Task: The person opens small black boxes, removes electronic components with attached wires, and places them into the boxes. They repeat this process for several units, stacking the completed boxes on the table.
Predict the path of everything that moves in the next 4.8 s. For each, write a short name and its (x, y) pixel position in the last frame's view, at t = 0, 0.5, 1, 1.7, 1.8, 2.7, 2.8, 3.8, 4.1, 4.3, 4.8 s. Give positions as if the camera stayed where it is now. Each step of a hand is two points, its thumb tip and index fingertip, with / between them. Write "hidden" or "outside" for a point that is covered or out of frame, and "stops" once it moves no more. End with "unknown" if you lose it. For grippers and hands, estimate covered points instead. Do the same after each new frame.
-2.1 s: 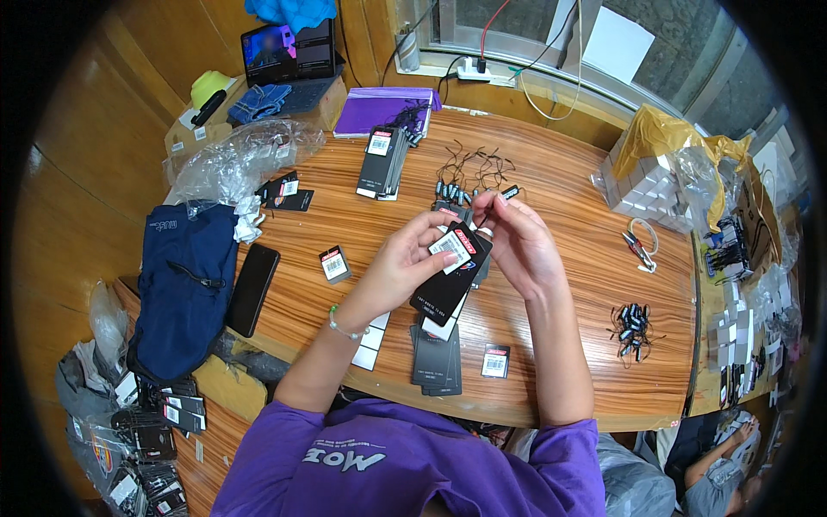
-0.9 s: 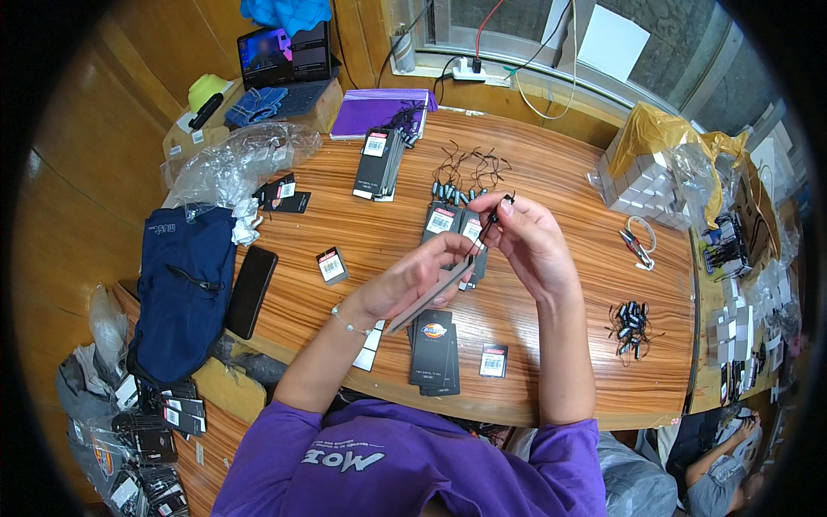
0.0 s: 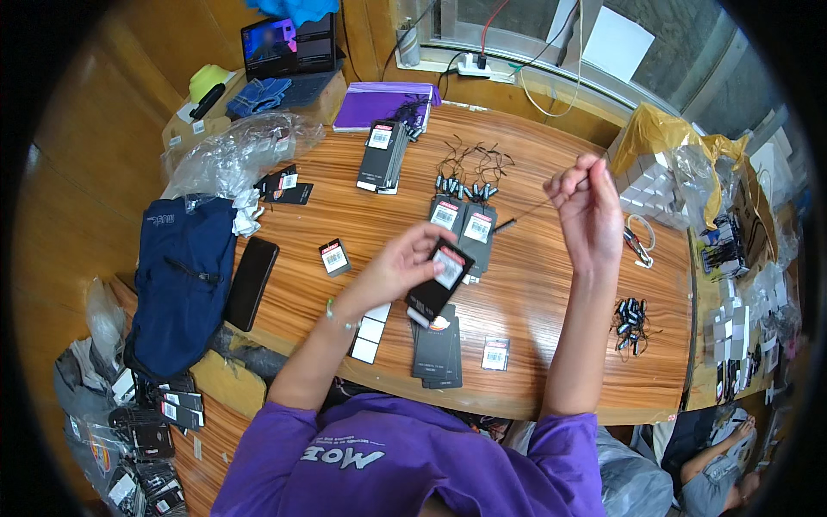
black hang tag bundle with cord: (437, 282) (442, 226) stops
black hang tag with colorful logo: (435, 344) (435, 344) (435, 344) (435, 344) (436, 339) (436, 339) (435, 339) (444, 331) (457, 340) (457, 335) (458, 346)
small barcode tag with red header: (495, 353) (495, 353) (495, 353) (495, 353) (500, 347) (499, 347) (499, 347) (482, 332) (467, 328) (463, 321) (467, 331)
left hand: (445, 268)/(453, 239) (442, 212)/(444, 190) (434, 250)/(430, 218) (428, 330)/(431, 298) (433, 331)/(433, 300) (436, 335)/(439, 300) (437, 333)/(437, 299) (441, 316)/(436, 310) (449, 324)/(447, 312) (448, 315)/(445, 288) (453, 326)/(453, 298)
right hand: (604, 162)/(579, 162) (507, 78)/(489, 85) (479, 125)/(480, 135) (500, 351)/(512, 338) (503, 346)/(510, 335) (502, 344)/(505, 334) (502, 344)/(505, 334) (492, 330)/(495, 318) (568, 322)/(572, 309) (633, 346)/(632, 346) (630, 345)/(627, 350)

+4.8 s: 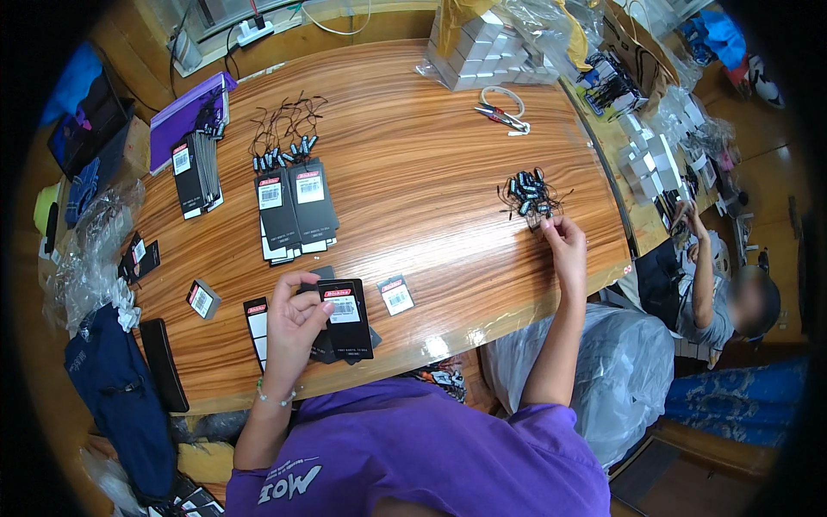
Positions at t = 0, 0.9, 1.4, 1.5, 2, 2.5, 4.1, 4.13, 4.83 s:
black hang tag with colorful logo: (345, 322) (369, 320) (372, 326) (370, 324) (335, 297) (342, 312) (310, 277) (311, 278) (305, 283)
small barcode tag with red header: (341, 305) (352, 311) (365, 325) (363, 323) (324, 289) (333, 311) (297, 273) (298, 276) hidden
black cord with plastic seal: (543, 222) (451, 259) (370, 292) (379, 273) (384, 241) hidden hidden hidden hidden
left hand: (330, 305)/(316, 276) (361, 299)/(368, 286) (370, 317)/(376, 300) (366, 314)/(371, 295) (330, 281)/(329, 256) (341, 298)/(347, 278) (310, 269)/(300, 252) (310, 270)/(301, 254) (317, 279)/(315, 265)
right hand: (543, 221)/(543, 227) (381, 290)/(382, 285) (385, 269)/(372, 277) (402, 243)/(388, 254) (394, 220)/(379, 222) (355, 278)/(343, 266) (339, 277)/(348, 273) (337, 277)/(345, 272) (340, 268)/(344, 267)

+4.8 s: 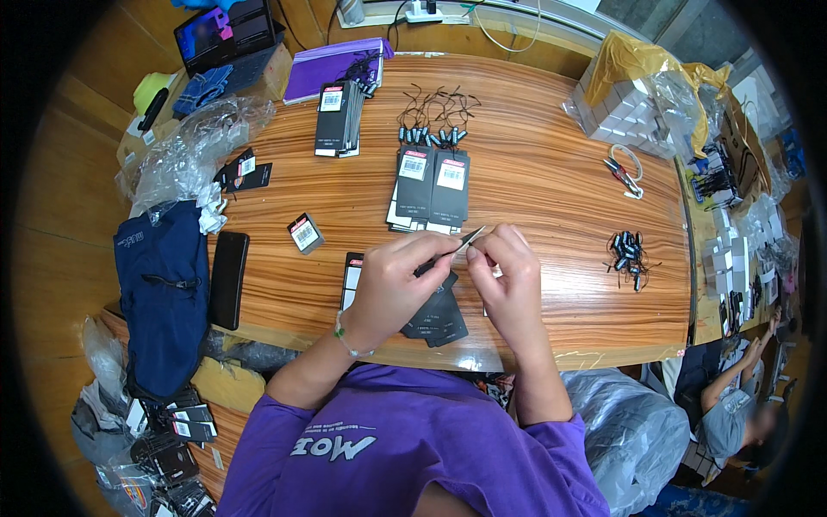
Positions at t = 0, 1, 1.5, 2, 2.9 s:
black hang tag with colorful logo: (446, 255) (455, 263) (469, 242) (467, 219) (425, 234)
small barcode tag with red header: hidden (462, 257) (481, 238) hidden hidden
black cord with plastic seal: hidden (483, 251) (494, 257) (460, 226) (413, 187)
narrow tag with white panels: (351, 282) (351, 282) (351, 282) (359, 280) (385, 239)
left hand: (448, 256)/(452, 243) (453, 267)/(459, 232) (358, 294)/(359, 250) (357, 260)/(354, 234) (405, 216)/(400, 194)
right hand: (472, 255)/(475, 255) (556, 196)/(549, 184) (597, 176)/(600, 150) (482, 184)/(480, 157) (429, 195)/(431, 166)

